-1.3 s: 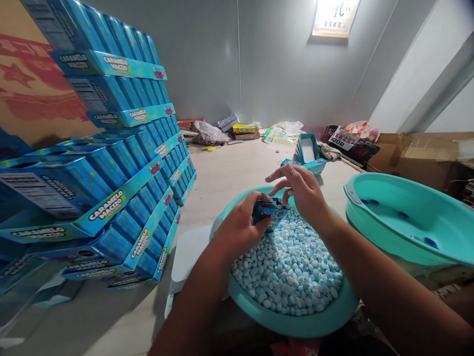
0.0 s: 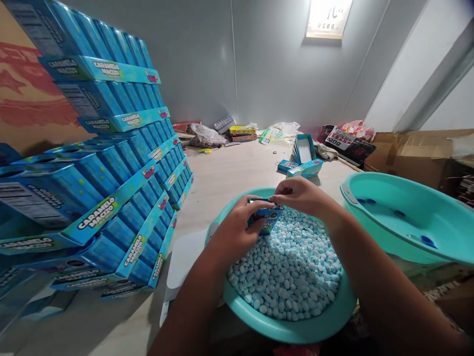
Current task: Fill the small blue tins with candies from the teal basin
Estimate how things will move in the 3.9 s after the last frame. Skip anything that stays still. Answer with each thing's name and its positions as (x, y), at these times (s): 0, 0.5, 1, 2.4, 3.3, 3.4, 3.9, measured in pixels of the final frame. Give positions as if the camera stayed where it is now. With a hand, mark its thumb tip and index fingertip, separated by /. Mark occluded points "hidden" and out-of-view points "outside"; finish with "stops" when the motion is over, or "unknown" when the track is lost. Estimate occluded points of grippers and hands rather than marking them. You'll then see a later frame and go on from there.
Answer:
left hand: (264, 219)/(276, 206) (265, 217)/(276, 204) (261, 216)/(271, 200) (261, 216)/(269, 201) stops
right hand: (270, 199)/(278, 204) (269, 188)/(278, 202) (270, 186)/(277, 197) (270, 191)/(271, 201) (272, 191)/(271, 196) (274, 196)/(273, 197) (268, 193)/(274, 197)

